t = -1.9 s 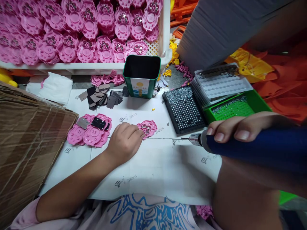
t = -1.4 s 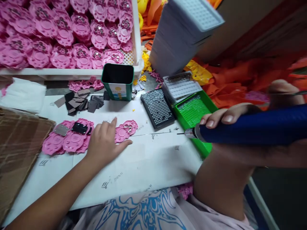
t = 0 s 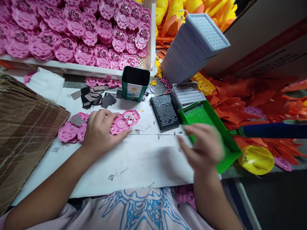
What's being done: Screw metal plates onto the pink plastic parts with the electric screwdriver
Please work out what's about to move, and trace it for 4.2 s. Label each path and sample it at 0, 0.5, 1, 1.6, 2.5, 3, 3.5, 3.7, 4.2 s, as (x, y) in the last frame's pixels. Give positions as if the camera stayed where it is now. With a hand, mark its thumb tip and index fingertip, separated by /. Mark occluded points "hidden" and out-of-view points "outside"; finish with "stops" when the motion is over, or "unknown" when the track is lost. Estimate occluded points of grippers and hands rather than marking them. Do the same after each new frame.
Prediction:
pink plastic part: (124, 123) (123, 124) (123, 124) (126, 126) (127, 129) (128, 130) (131, 134) (132, 137) (133, 138)
left hand: (127, 128)/(119, 117) (126, 129)/(118, 117) (127, 129)/(118, 119) (128, 132)/(121, 122) (129, 135)/(123, 123) (130, 136)/(123, 124) (133, 141)/(126, 128) (136, 143)/(128, 131) (136, 144)/(129, 134)
right hand: (173, 135)/(171, 127) (137, 132)/(136, 133) (139, 134)/(136, 131) (143, 134)/(140, 128) (140, 143)/(142, 140) (139, 142)/(139, 141) (143, 137)/(140, 138) (139, 140)/(137, 141) (138, 141)/(138, 143)

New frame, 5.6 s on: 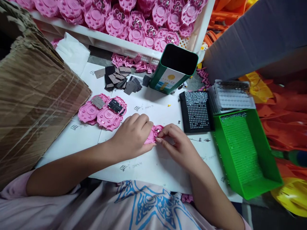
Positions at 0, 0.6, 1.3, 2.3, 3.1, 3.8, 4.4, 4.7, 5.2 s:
blue electric screwdriver: (301, 158) (301, 158) (301, 158) (301, 158) outside outside outside outside outside
pink plastic part: (153, 135) (152, 135) (153, 135) (155, 133) (159, 138) (159, 138) (160, 137) (159, 137) (161, 141)
black metal plate: hidden hidden hidden hidden (144, 126) (152, 129) (163, 133) (162, 132) (164, 134)
left hand: (151, 139)/(149, 128) (151, 140)/(149, 129) (151, 139)/(148, 129) (149, 137)/(145, 126) (141, 130)/(150, 125) (154, 129)/(156, 130) (162, 130)/(165, 131) (161, 129)/(165, 128) (159, 136)/(165, 137)

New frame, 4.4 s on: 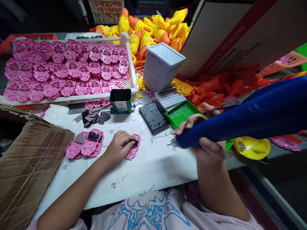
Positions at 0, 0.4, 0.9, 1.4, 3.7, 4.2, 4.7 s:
blue electric screwdriver: (249, 118) (234, 85) (231, 89) (217, 89) (182, 125) (174, 127) (173, 129)
pink plastic part: (133, 147) (134, 147) (136, 150) stops
left hand: (133, 141)/(136, 141) (133, 141)/(137, 139) (133, 147)/(138, 146) (133, 147)/(139, 146) (136, 147)/(138, 147) (136, 148)/(138, 149) (136, 148)/(138, 150)
right hand: (201, 138)/(202, 122) (196, 102)/(198, 99) (188, 103)/(186, 104) (182, 101)/(186, 94) (166, 135)/(162, 122) (160, 137)/(156, 108) (158, 141)/(151, 111)

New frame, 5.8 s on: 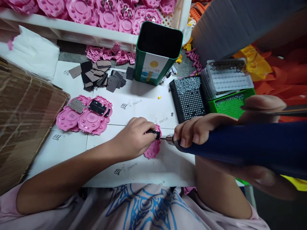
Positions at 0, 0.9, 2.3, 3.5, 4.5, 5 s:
blue electric screwdriver: (252, 146) (251, 157) hidden hidden hidden hidden
left hand: (154, 138)/(154, 140) (153, 137)/(151, 140) (144, 153)/(150, 135) (148, 158)/(154, 135) (151, 158)/(154, 137) (147, 152)/(155, 135)
right hand: (266, 183)/(266, 105) (251, 196)/(247, 115) outside/(298, 89) unknown

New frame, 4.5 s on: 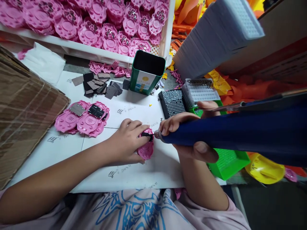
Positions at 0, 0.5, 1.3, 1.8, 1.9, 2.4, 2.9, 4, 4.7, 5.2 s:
blue electric screwdriver: (240, 132) (296, 126) outside outside outside (268, 126) (263, 124) (288, 125) (295, 114) (299, 108)
pink plastic part: (146, 144) (145, 142) (146, 138) (147, 136) (148, 136) (149, 137) stops
left hand: (144, 161)/(146, 140) (140, 155)/(148, 138) (135, 147)/(150, 136) (145, 143)/(151, 137) (145, 142)/(151, 138) (146, 143)/(152, 138) (146, 144)/(151, 139) (142, 143)/(151, 141) stops
right hand: (202, 146)/(195, 131) (260, 133)/(249, 108) (244, 104)/(236, 102) (280, 112)/(266, 102) (292, 123)/(272, 110) (223, 138)/(216, 119) (218, 137)/(226, 98) (262, 131)/(257, 107) unknown

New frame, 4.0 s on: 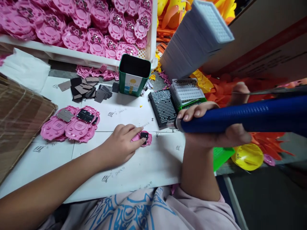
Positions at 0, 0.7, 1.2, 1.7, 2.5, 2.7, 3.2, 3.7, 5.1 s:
blue electric screwdriver: (249, 118) (257, 108) (261, 102) (238, 124) (211, 125) (215, 125) (254, 112) (242, 106) (237, 104)
pink plastic part: (141, 139) (141, 139) (141, 140) (142, 140) (143, 141) (143, 141) (131, 132) (73, 124) hidden
black metal plate: (144, 137) (144, 138) (144, 139) (145, 139) (146, 139) (146, 139) (134, 131) (82, 122) hidden
left hand: (135, 144)/(144, 141) (135, 142)/(143, 140) (136, 143)/(143, 140) (139, 145)/(144, 142) (140, 145)/(146, 143) (139, 146)/(146, 143) (130, 138)/(132, 123) (70, 125)/(54, 113) (137, 32)/(128, 26)

